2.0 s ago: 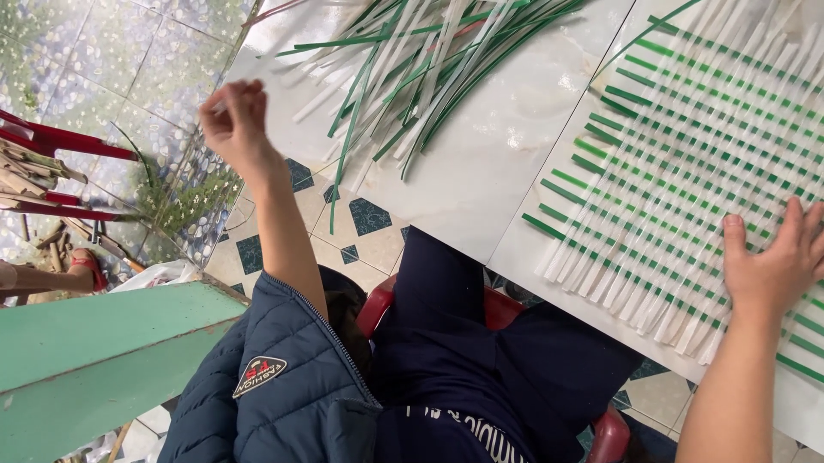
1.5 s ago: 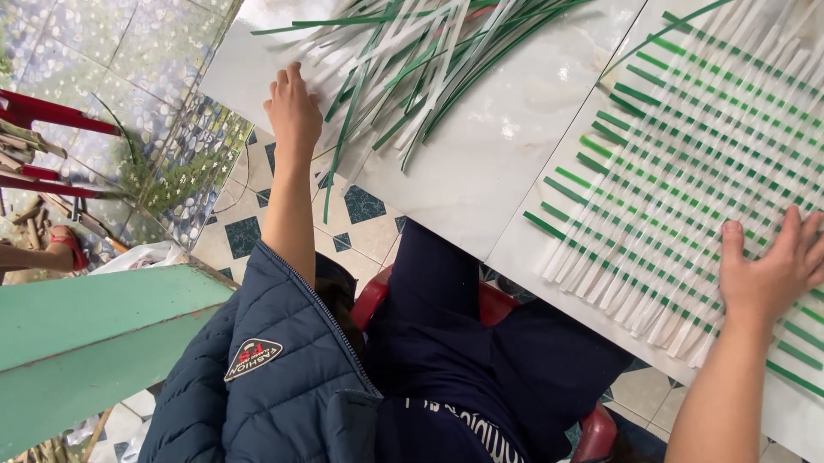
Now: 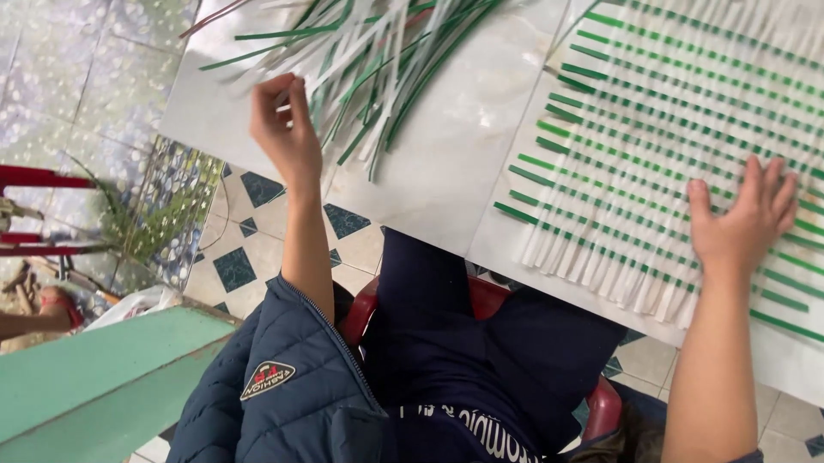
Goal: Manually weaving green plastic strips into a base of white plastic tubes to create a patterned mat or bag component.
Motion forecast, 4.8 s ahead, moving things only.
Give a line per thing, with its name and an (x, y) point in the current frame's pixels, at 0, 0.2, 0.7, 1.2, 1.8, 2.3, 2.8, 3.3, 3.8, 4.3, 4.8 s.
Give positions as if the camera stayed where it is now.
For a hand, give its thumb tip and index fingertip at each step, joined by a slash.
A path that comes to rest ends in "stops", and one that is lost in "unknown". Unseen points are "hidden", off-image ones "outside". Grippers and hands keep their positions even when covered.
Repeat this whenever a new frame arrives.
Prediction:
left hand: (295, 83)/(297, 84) (305, 75)/(310, 71) (287, 40)/(300, 34) (306, 28)/(314, 23) (265, 11)/(271, 4) (222, 28)/(240, 8) (281, 44)/(303, 37) (315, 31)/(310, 31) (295, 27)/(299, 29) (272, 10)/outside (216, 36)/(218, 27)

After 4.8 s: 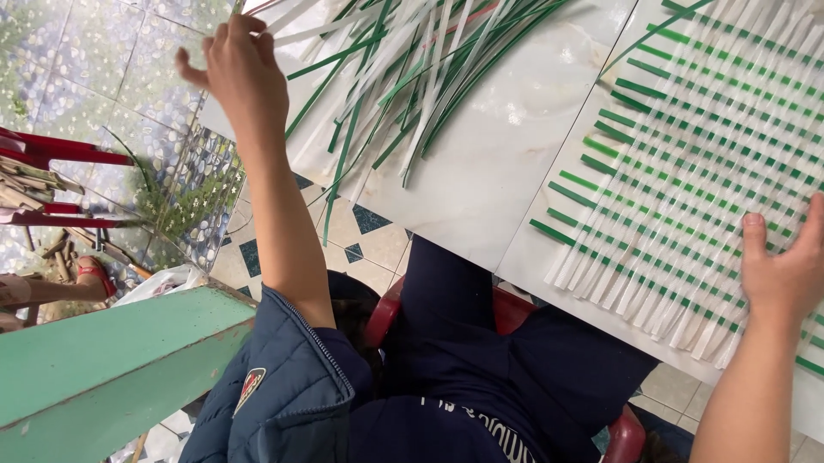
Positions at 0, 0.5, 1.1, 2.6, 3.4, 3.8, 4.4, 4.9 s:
long translucent white plastic strip: (337, 24) (278, 35) (423, 63) outside outside outside outside outside
white plastic strip: hidden (137, 12) (275, 37) outside (399, 27) stops
left hand: (262, 39)/(265, 31) (92, 51)/(118, 46) (272, 125)/(268, 107) (415, 84)/(406, 61) (745, 363)/(786, 347) (798, 355)/outside (784, 360)/outside (786, 356)/outside
right hand: (753, 216)/(819, 196) (759, 216)/outside (660, 209)/(658, 172) outside outside (815, 372)/(819, 382) (797, 378)/(819, 393) (786, 421)/(817, 444)

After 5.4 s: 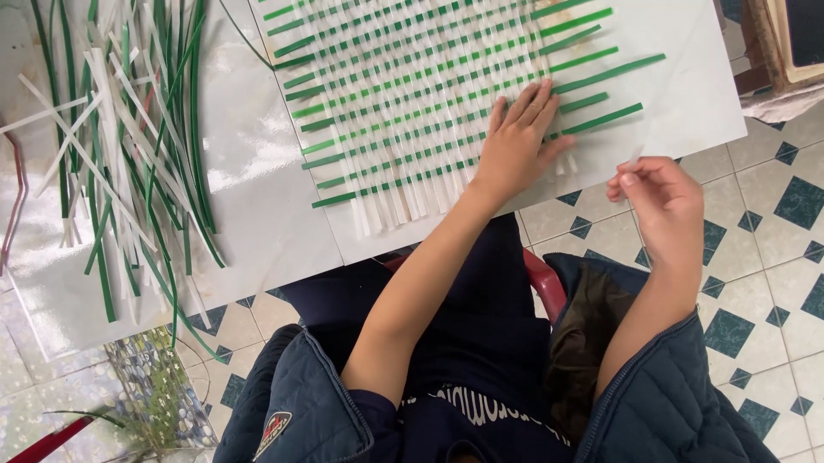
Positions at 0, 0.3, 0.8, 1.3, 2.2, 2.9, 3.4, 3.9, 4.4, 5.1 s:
long translucent white plastic strip: (573, 77) (546, 84) (526, 152) (582, 186) (716, 222) (671, 203) (734, 202) (662, 208) (655, 251) (649, 250)
left hand: (572, 141)/(557, 97) (492, 160)/(551, 87) (486, 111)/(528, 128) (537, 130)/(578, 155) (536, 77)/(556, 69) (533, 81)/(559, 72) (534, 78)/(558, 70) (533, 77)/(557, 70) (546, 88)/(562, 73) (546, 92)/(571, 72)
right hand: (625, 176)/(619, 173) (630, 199)/(622, 196) (629, 195)/(639, 185) (609, 191)/(592, 196) (716, 214)/(710, 215) (645, 178)/(640, 182) (728, 164)/(722, 172) (654, 186)/(664, 229) (612, 190)/(605, 201) (614, 186)/(604, 198)

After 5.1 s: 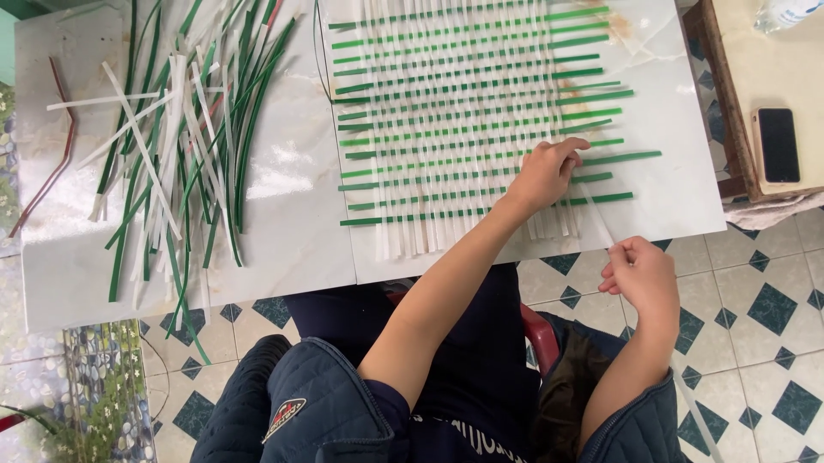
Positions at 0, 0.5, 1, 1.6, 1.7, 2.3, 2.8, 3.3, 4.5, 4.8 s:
long translucent white plastic strip: (644, 309) (627, 295) (635, 290) (644, 307) (639, 302) (633, 300) (639, 302) (633, 300) (623, 296) (622, 294)
left hand: (564, 161)/(587, 149) (576, 162)/(587, 159) (594, 163)/(591, 169) (594, 134)/(571, 183) (594, 132)/(568, 182) (591, 132)/(557, 169) (593, 135)/(556, 165) (595, 134)/(558, 167) (598, 137)/(576, 175) (599, 138)/(577, 174)
right hand: (617, 247)/(607, 257) (612, 261)/(604, 276) (622, 255)/(614, 267) (608, 231)/(598, 247) (603, 229)/(595, 248) (602, 227)/(598, 257) (611, 230)/(606, 261) (603, 229)/(598, 260) (594, 227)/(584, 255) (591, 225)/(581, 252)

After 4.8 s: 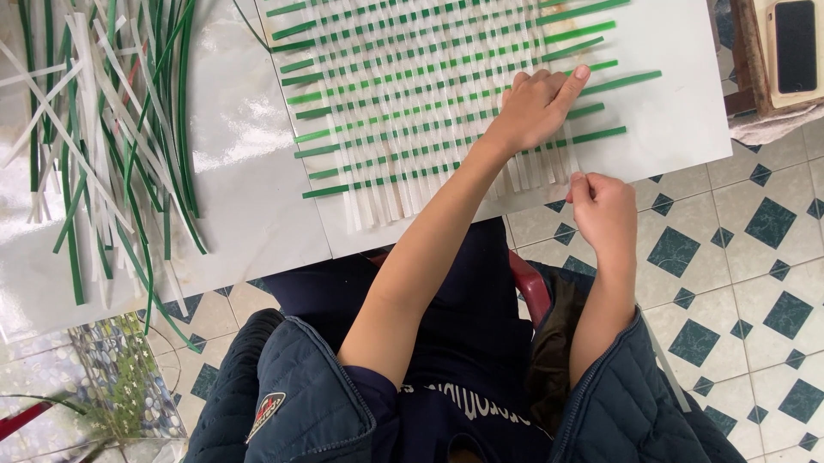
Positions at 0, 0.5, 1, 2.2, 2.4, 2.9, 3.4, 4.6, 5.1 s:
long translucent white plastic strip: (612, 248) (605, 243) (620, 256) (604, 264) (589, 261) (567, 255) (568, 217) (573, 198) (571, 192)
left hand: (583, 72)/(559, 117) (572, 82)/(562, 109) (575, 167)/(574, 109) (575, 171)/(571, 113) (579, 171)/(565, 118) (554, 113)/(580, 101) (522, 78)/(560, 57) (534, 72)/(564, 57) (536, 83)/(561, 55)
right hand: (578, 174)/(567, 205) (579, 165)/(566, 196) (595, 176)/(593, 199) (619, 318)/(605, 302) (596, 318)/(590, 301) (567, 273)/(545, 291) (567, 250)/(552, 258) (577, 204)/(564, 221) (576, 200)/(563, 217)

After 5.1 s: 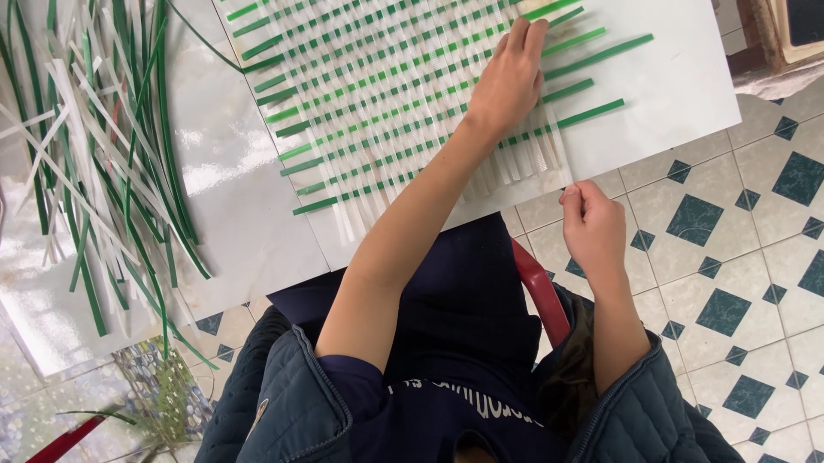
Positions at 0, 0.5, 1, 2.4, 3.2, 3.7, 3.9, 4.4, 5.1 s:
left hand: (521, 67)/(544, 35) (531, 64)/(542, 35) (529, 64)/(546, 36) (531, 60)/(549, 14) (508, 64)/(535, 45) (513, 60)/(544, 47) (507, 68)/(547, 48) stops

